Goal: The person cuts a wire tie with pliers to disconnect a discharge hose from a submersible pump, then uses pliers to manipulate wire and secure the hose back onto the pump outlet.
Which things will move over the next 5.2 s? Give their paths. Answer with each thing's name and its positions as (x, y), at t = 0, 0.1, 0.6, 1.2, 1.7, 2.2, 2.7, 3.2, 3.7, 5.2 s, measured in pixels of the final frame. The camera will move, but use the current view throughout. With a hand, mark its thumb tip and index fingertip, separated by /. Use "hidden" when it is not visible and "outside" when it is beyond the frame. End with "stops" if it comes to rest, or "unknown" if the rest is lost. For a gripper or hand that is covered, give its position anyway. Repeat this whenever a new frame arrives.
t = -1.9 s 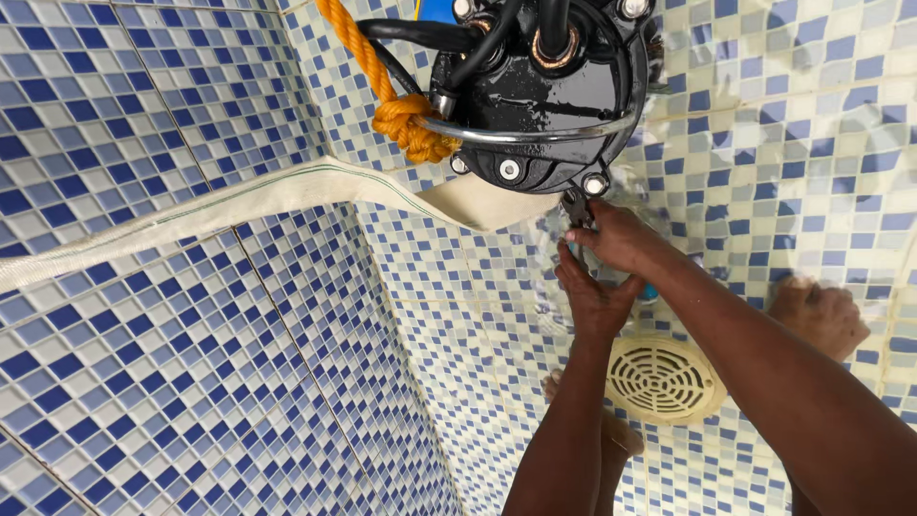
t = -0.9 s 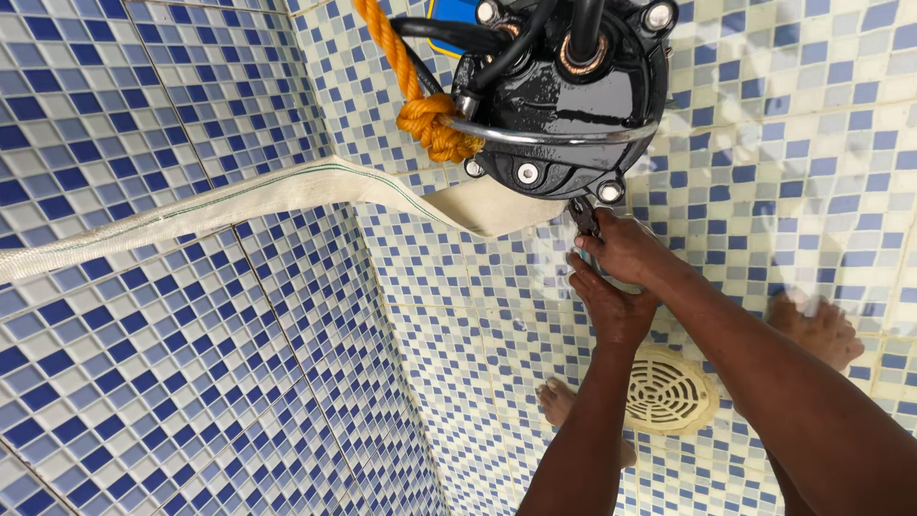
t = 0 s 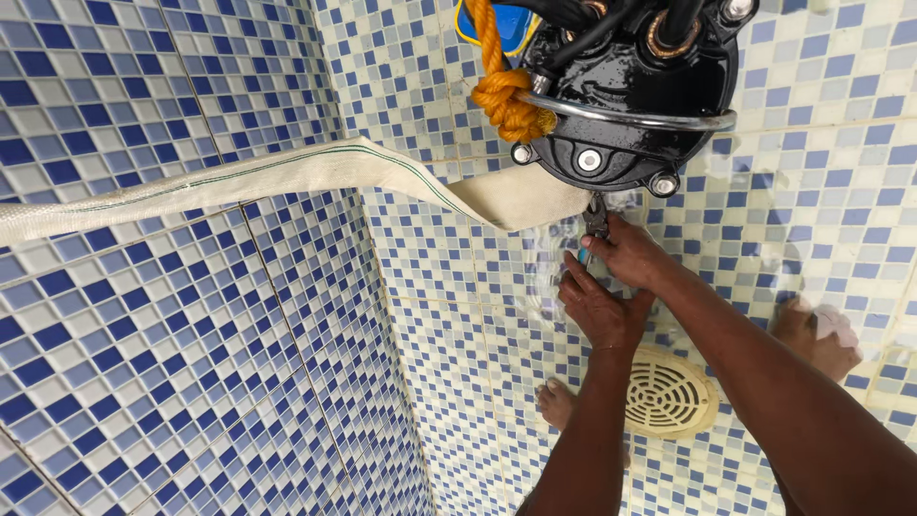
left hand: (652, 290)/(570, 258) (653, 292)/(570, 255) (665, 278)/(574, 253) (647, 270)/(577, 232) (643, 278)/(589, 233) (654, 289)/(603, 236) (611, 283)/(585, 239) (607, 282)/(574, 236) (640, 279)/(569, 256) (623, 284)/(574, 249)
right hand: (585, 238)/(601, 232) (586, 233)/(597, 227) (578, 229)/(591, 229) (575, 241)/(572, 239) (575, 244)/(580, 244) (585, 254)/(568, 234) (587, 250)/(586, 236) (586, 248)/(576, 237) (585, 245)/(576, 233) (580, 248)/(565, 234)

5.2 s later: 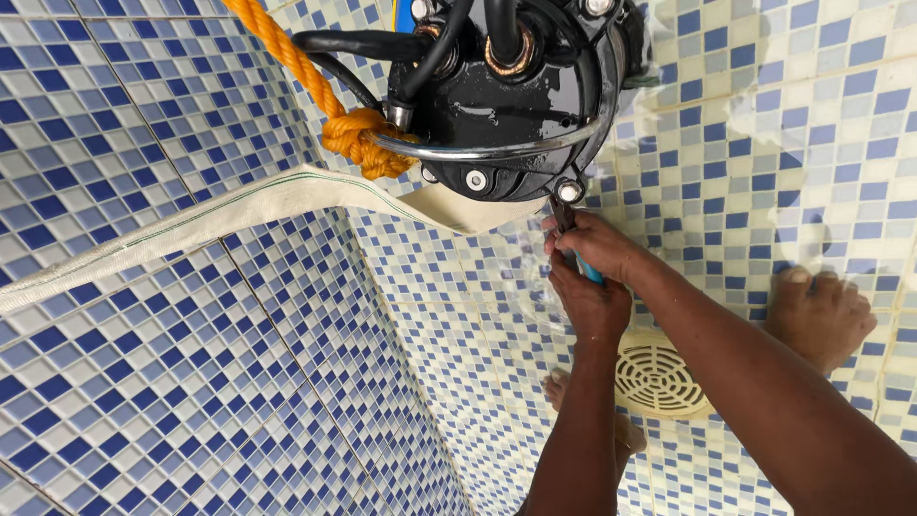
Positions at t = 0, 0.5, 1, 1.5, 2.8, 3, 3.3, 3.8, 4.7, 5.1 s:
blue-handled pliers: (573, 241) (567, 226) (565, 236) (564, 215) (509, 455) (492, 432) (450, 447) (462, 421) (460, 410) (471, 413)
white flat discharge hose: (292, 193) (292, 193) (292, 193) (292, 193) (280, 212) (362, 156) (404, 172) (355, 172) (355, 172) (288, 217)
left hand: (606, 280)/(554, 247) (617, 275)/(601, 245) (595, 293)/(613, 260) (577, 299)/(624, 272) (523, 508)/(527, 448) (497, 485)/(510, 427) (449, 487)/(472, 439) (467, 466)/(483, 420) (470, 454)/(486, 422) (478, 454)/(491, 412)
right hand: (560, 246)/(544, 231) (560, 231)/(573, 227) (558, 243)/(588, 219) (607, 259)/(605, 207) (474, 212)/(463, 132) (543, 188)/(536, 141) (582, 183)/(586, 159) (570, 169)/(590, 160) (567, 233)/(556, 219) (539, 204)/(576, 155)

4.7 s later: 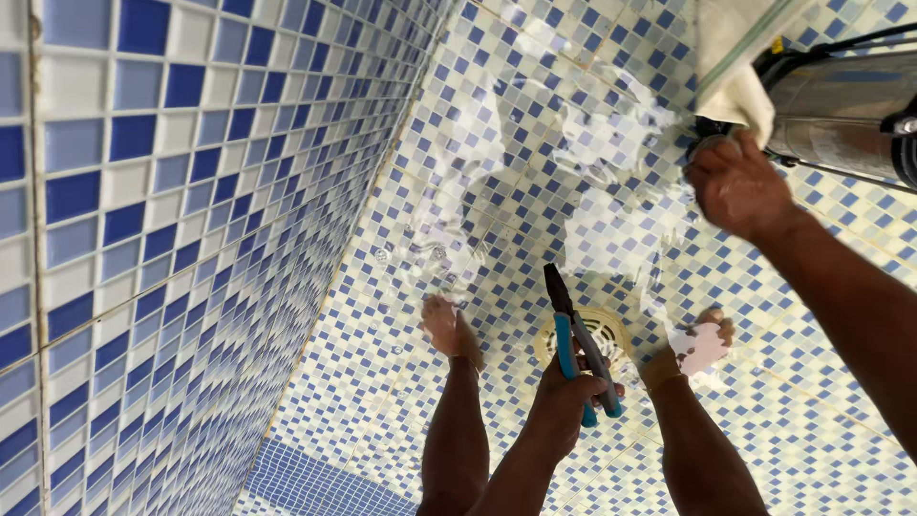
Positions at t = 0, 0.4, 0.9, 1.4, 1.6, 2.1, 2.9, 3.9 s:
blue-handled pliers: (576, 340) (583, 344) (603, 328) (602, 320) (599, 322) (591, 315) (595, 319) (599, 324)
white flat discharge hose: (738, 50) (697, 48) outside stops
thin metal wire tie: hidden hidden (719, 137) (676, 134) (674, 133) (647, 148) hidden hidden
left hand: (601, 382)/(601, 354) (603, 383)/(597, 347) (621, 368)/(620, 340) (620, 362)/(609, 328) (617, 362)/(603, 328) (604, 359)/(589, 329) (606, 366)/(588, 329) (608, 368)/(599, 339)
right hand: (710, 198)/(700, 184) (677, 165)/(739, 133) (674, 156)/(708, 121) (653, 156)/(663, 139) (660, 156)/(661, 141) (647, 153)/(638, 159) (660, 160)/(656, 144) (671, 128)/(663, 131)

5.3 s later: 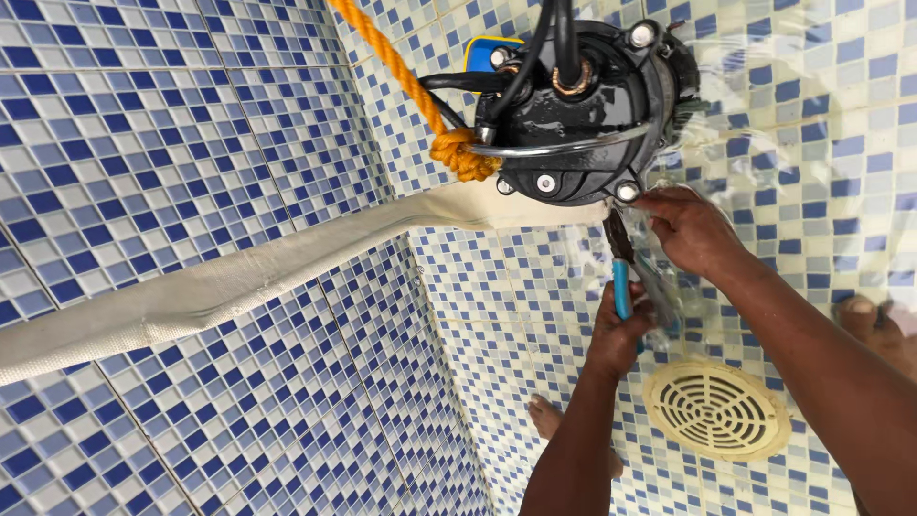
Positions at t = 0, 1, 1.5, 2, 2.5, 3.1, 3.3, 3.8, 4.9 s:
blue-handled pliers: (628, 272) (630, 244) (628, 246) (643, 249) (638, 249) (640, 253) (642, 255) (634, 232) (632, 250)
left hand: (652, 322)/(637, 290) (646, 292)/(643, 262) (649, 278)/(650, 260) (661, 272)/(664, 265) (670, 274)/(644, 262) (697, 277)/(631, 263) (706, 275)/(642, 261) (701, 263)/(655, 239) (668, 291)/(675, 256)
right hand: (652, 223)/(637, 204) (641, 225)/(641, 203) (631, 225)/(629, 202) (617, 243)/(625, 231) (612, 241)/(610, 247) (614, 240)/(616, 245) (614, 242)/(618, 245) (624, 236)/(635, 239) (607, 241)/(637, 220)

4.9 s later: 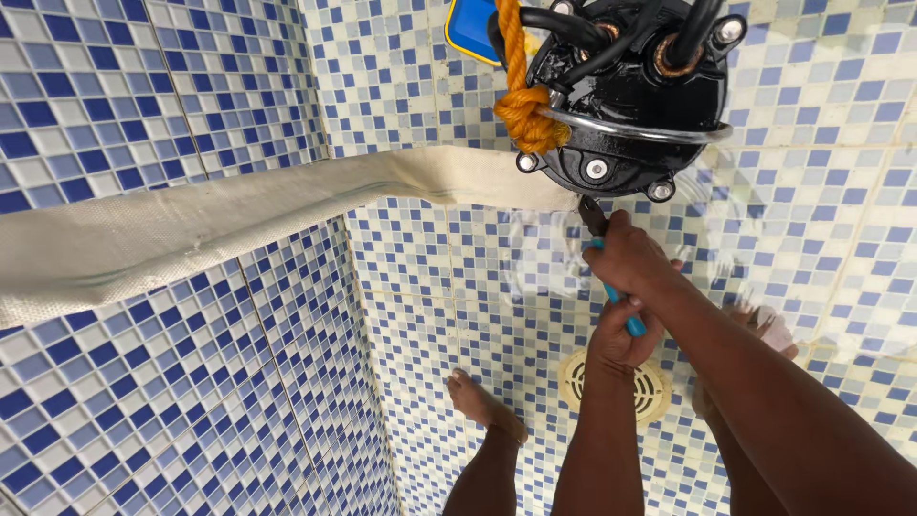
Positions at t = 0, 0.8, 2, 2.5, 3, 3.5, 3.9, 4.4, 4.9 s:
blue-handled pliers: (610, 261) (604, 353) (590, 387) (590, 384) (585, 381) (585, 375) (586, 377) (585, 374) (570, 382)
thin metal wire tie: hidden (606, 207) (637, 204) (637, 209) (638, 204) (628, 200) (621, 206) (631, 199) (617, 219)
left hand: (647, 309)/(654, 272) (611, 414)/(630, 386) (597, 452)/(624, 419) (597, 444)/(623, 409) (590, 445)/(616, 411) (590, 439)/(617, 407) (593, 445)/(621, 411) (590, 436)/(616, 401) (580, 430)/(599, 399)
right hand: (586, 249)/(615, 229) (620, 204)/(617, 202) (648, 196)/(639, 199) (648, 206)/(630, 217) (640, 198)/(620, 214) (614, 228)/(636, 185) (608, 213)/(624, 200) (619, 208)/(631, 205) (613, 221)/(624, 217)

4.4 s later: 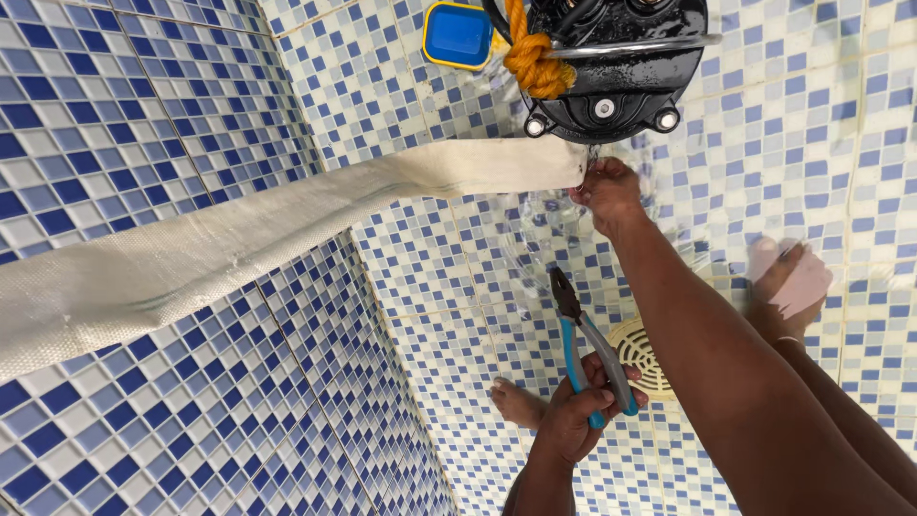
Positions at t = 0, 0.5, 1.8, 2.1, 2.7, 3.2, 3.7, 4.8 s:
blue-handled pliers: (585, 340) (572, 353) (833, 459) (841, 441) (786, 439) (815, 407) (817, 373) (795, 437)
white flat discharge hose: (287, 222) (287, 222) (340, 345) (263, 313) (355, 455) outside (339, 511) (302, 507)
thin metal wire tie: (589, 169) (581, 190) hidden (652, 236) (758, 347) (763, 365) (776, 323) (775, 334)
left hand: (603, 397)/(620, 359) (592, 396)/(603, 363) (654, 203)/(644, 170) (605, 283)/(589, 259) (718, 417)/(732, 393) (766, 381)/(764, 341) (768, 412)/(751, 360) (708, 360)/(678, 321)
right hand: (580, 180)/(590, 174) (577, 193)/(587, 187) (793, 377)/(783, 377) (799, 384)/(786, 375) (754, 379)/(734, 358) (772, 405)/(774, 359) (782, 361)/(770, 371) (798, 366)/(767, 367)

